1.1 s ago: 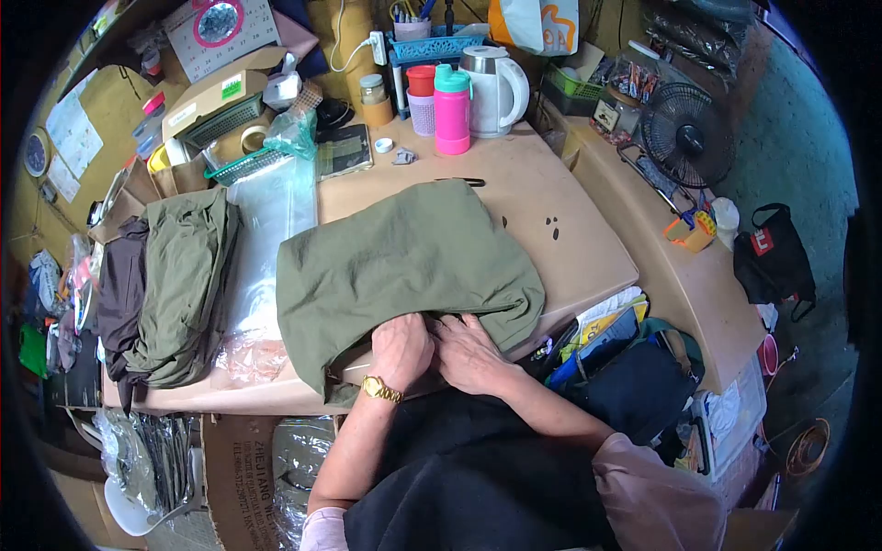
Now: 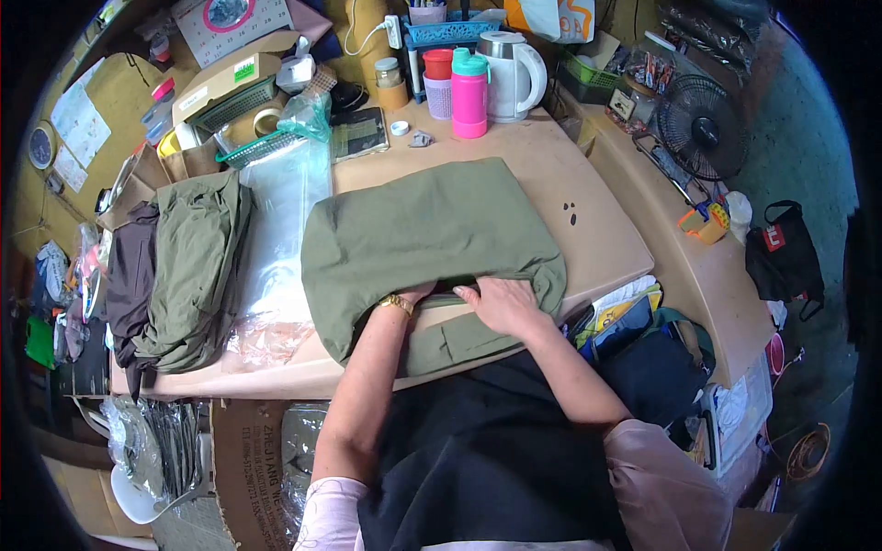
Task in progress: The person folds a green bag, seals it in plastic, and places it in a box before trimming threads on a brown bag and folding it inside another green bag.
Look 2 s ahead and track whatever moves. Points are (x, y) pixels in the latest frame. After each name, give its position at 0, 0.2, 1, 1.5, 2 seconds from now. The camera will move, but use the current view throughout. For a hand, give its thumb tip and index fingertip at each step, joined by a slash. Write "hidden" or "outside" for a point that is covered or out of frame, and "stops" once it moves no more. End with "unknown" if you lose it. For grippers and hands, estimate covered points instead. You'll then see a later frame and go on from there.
olive green shoulder bag: (430, 244) (431, 246) (424, 238) (413, 240) (416, 240)
left hand: (439, 251)/(436, 232) (446, 296)/(443, 282) (426, 258)/(420, 238) (366, 341)/(364, 331) (365, 338)/(357, 339)
right hand: (456, 291)/(469, 281) (464, 291)/(484, 285) (427, 310)/(434, 277) (446, 291)/(459, 283) (371, 350)/(372, 330)

